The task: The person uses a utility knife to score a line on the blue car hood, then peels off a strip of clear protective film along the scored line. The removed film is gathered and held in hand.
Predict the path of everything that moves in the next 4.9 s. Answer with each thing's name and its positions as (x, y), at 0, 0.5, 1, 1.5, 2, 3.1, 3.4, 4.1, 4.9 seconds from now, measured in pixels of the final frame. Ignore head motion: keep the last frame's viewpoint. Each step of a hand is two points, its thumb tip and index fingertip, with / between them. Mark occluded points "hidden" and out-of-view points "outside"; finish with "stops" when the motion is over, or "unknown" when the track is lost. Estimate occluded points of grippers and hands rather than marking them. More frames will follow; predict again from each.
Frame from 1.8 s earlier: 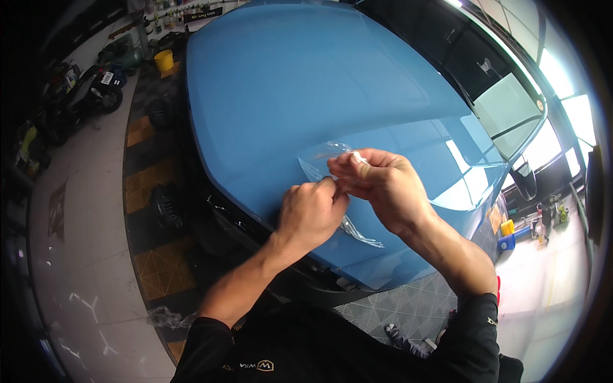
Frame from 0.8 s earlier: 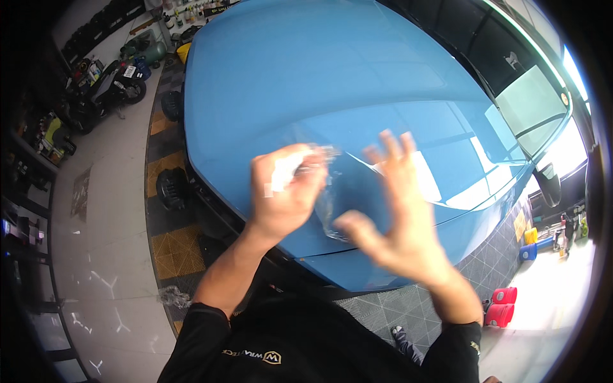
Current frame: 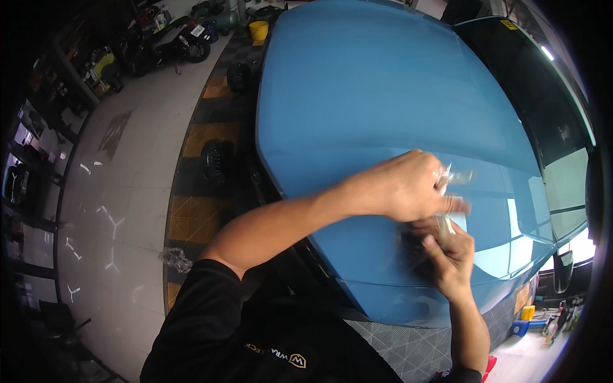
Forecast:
clear protective film strip: (446, 203) (463, 231) (478, 252) (467, 260) (454, 257) (513, 267) (514, 265) (526, 284) (380, 161)
left hand: (450, 207)/(416, 204) (281, 180)/(280, 152) (248, 93)/(256, 90) (236, 219)/(231, 207) (292, 169)/(291, 161) (305, 176)/(298, 171) (313, 177)/(307, 171) (319, 190)/(318, 183) (272, 111)/(277, 123)
right hand: (424, 238)/(422, 239) (453, 260)/(449, 262) (464, 278)/(467, 268) (457, 282)/(458, 274) (451, 273)/(450, 266) (488, 309)/(494, 294) (485, 291)/(486, 283) (483, 304)/(486, 309) (383, 200)/(385, 199)

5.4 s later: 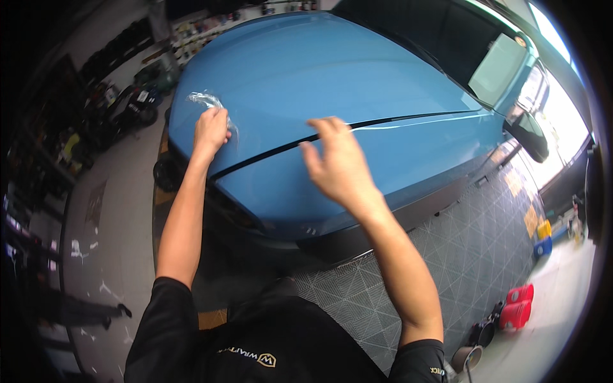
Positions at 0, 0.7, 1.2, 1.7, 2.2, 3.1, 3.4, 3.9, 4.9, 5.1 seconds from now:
clear protective film strip: (209, 103) (199, 138) (193, 148) (211, 141) (222, 143) (220, 138) (219, 143) (227, 128) (228, 129) (240, 116)
left hand: (226, 105)/(224, 122) (210, 102)/(196, 109) (206, 108)/(197, 114) (220, 109)/(212, 117) (221, 118)/(216, 124) (251, 102)/(239, 109) (252, 107)/(238, 116) (291, 80)/(263, 91) (289, 91)/(269, 99) (310, 56)/(282, 72)
right hand: (307, 145)/(313, 123) (460, 261)/(461, 255) (435, 261)/(433, 257) (296, 134)/(282, 120) (240, 110)/(235, 111) (256, 115)/(253, 110) (258, 89)/(273, 99) (265, 95)/(269, 105) (304, 83)/(307, 87) (303, 84)/(304, 91)

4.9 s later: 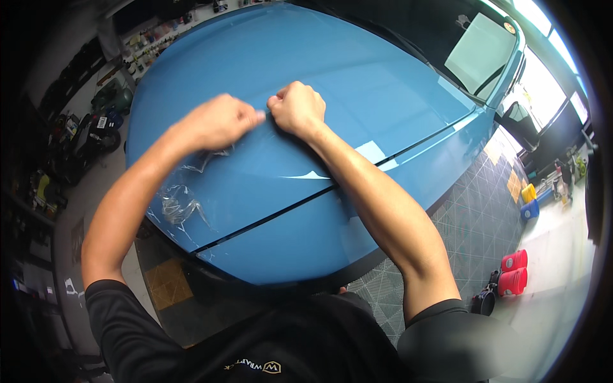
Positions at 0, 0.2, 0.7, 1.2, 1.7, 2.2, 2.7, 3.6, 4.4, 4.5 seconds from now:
clear protective film strip: (193, 174) (204, 159) (217, 150) (212, 150) (239, 135) (243, 129) (282, 110) (306, 106) (323, 95) (330, 92)
left hand: (260, 117)/(235, 130) (279, 62)/(245, 88) (297, 100)/(280, 107) (297, 105)/(273, 110) (329, 82)/(314, 85) (336, 100)/(322, 103) (356, 64)/(326, 77) (371, 80)/(354, 87) (378, 70)/(360, 70) (377, 68)/(360, 69)
right hand: (275, 100)/(279, 102) (275, 103)/(277, 110) (284, 134)/(306, 147) (307, 86)/(316, 91) (308, 92)/(314, 104) (339, 64)/(359, 82) (350, 83)/(351, 97) (359, 69)/(359, 72) (362, 74)/(365, 83) (358, 75)/(361, 84)

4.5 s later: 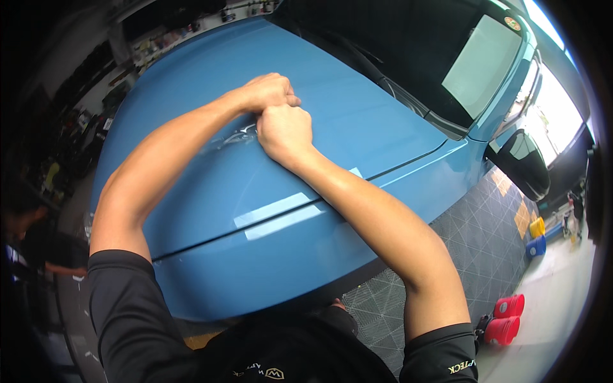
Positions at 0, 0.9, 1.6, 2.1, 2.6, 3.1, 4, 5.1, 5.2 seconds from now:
clear protective film strip: (228, 142) (219, 159) (234, 136) (248, 130) (274, 118) (280, 116) (209, 143) (202, 139) (205, 136)
left hand: (298, 102)/(278, 105) (288, 130)/(269, 131) (320, 101)/(301, 105) (327, 104)/(310, 104) (365, 76)/(329, 88) (350, 87)/(335, 91) (290, 103)/(289, 99) (302, 95)/(293, 96) (308, 99)/(297, 99)
right hand: (260, 117)/(270, 127) (307, 101)/(309, 106) (296, 144)/(302, 145) (336, 89)/(341, 91) (341, 95)/(347, 100) (329, 106)/(331, 109) (347, 88)/(341, 83) (375, 117)/(368, 117) (369, 119)/(367, 116)

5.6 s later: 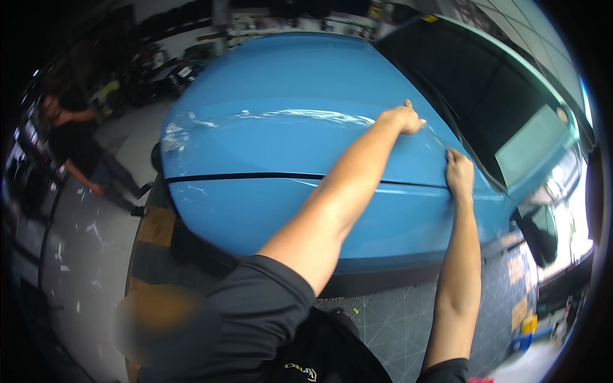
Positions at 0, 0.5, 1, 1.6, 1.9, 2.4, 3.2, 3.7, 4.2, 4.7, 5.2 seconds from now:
clear protective film strip: (297, 114) (301, 105) (310, 100) (340, 112) (315, 111) (315, 111) (329, 111) (322, 107) (321, 111) (289, 109) (289, 118)
left hand: (426, 122)/(407, 101) (543, 269)/(545, 257) (527, 333)/(532, 319) (485, 318)/(493, 301) (282, 213)/(288, 191) (221, 111)/(221, 111) (210, 117)/(210, 116) (211, 131)/(208, 129) (262, 123)/(244, 82) (277, 107)/(277, 96) (272, 122)/(278, 119)
right hand: (450, 152)/(450, 149) (448, 146)/(448, 145) (445, 141)/(444, 139) (443, 146)/(440, 145) (447, 150)/(447, 147) (452, 150)/(452, 146) (444, 147)/(441, 146) (444, 143)/(442, 141) (439, 155)/(457, 130) (288, 110)/(289, 106) (295, 121)/(292, 112)

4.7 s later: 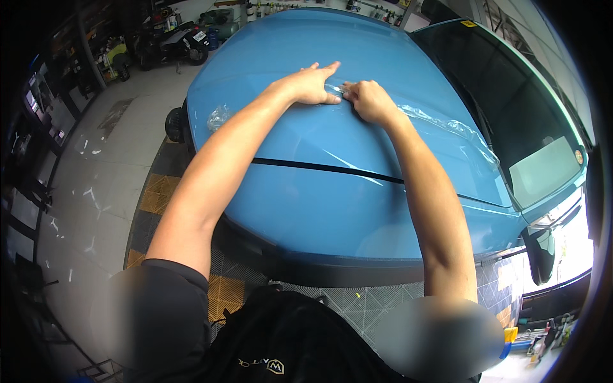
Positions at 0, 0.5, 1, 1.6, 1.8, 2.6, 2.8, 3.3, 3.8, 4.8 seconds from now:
clear protective film strip: (343, 93) (348, 103) (361, 125) (391, 98) (385, 103) (402, 122) (406, 127) (401, 120) (405, 122) (433, 144)
left hand: (334, 89)/(332, 76) (332, 105)/(337, 103) (324, 130)/(329, 117) (390, 108)/(383, 90) (384, 105)/(379, 98) (401, 120)/(400, 119) (406, 123)/(406, 122) (416, 129)/(425, 91) (439, 126)/(428, 121) (450, 147)/(448, 143)
right hand: (345, 95)/(344, 90) (358, 109)/(353, 99) (353, 139)/(347, 105) (404, 102)/(403, 104) (399, 98)/(399, 86) (419, 127)/(413, 125) (424, 132)/(420, 129) (451, 134)/(454, 117) (445, 126)/(440, 119) (471, 160)/(466, 154)

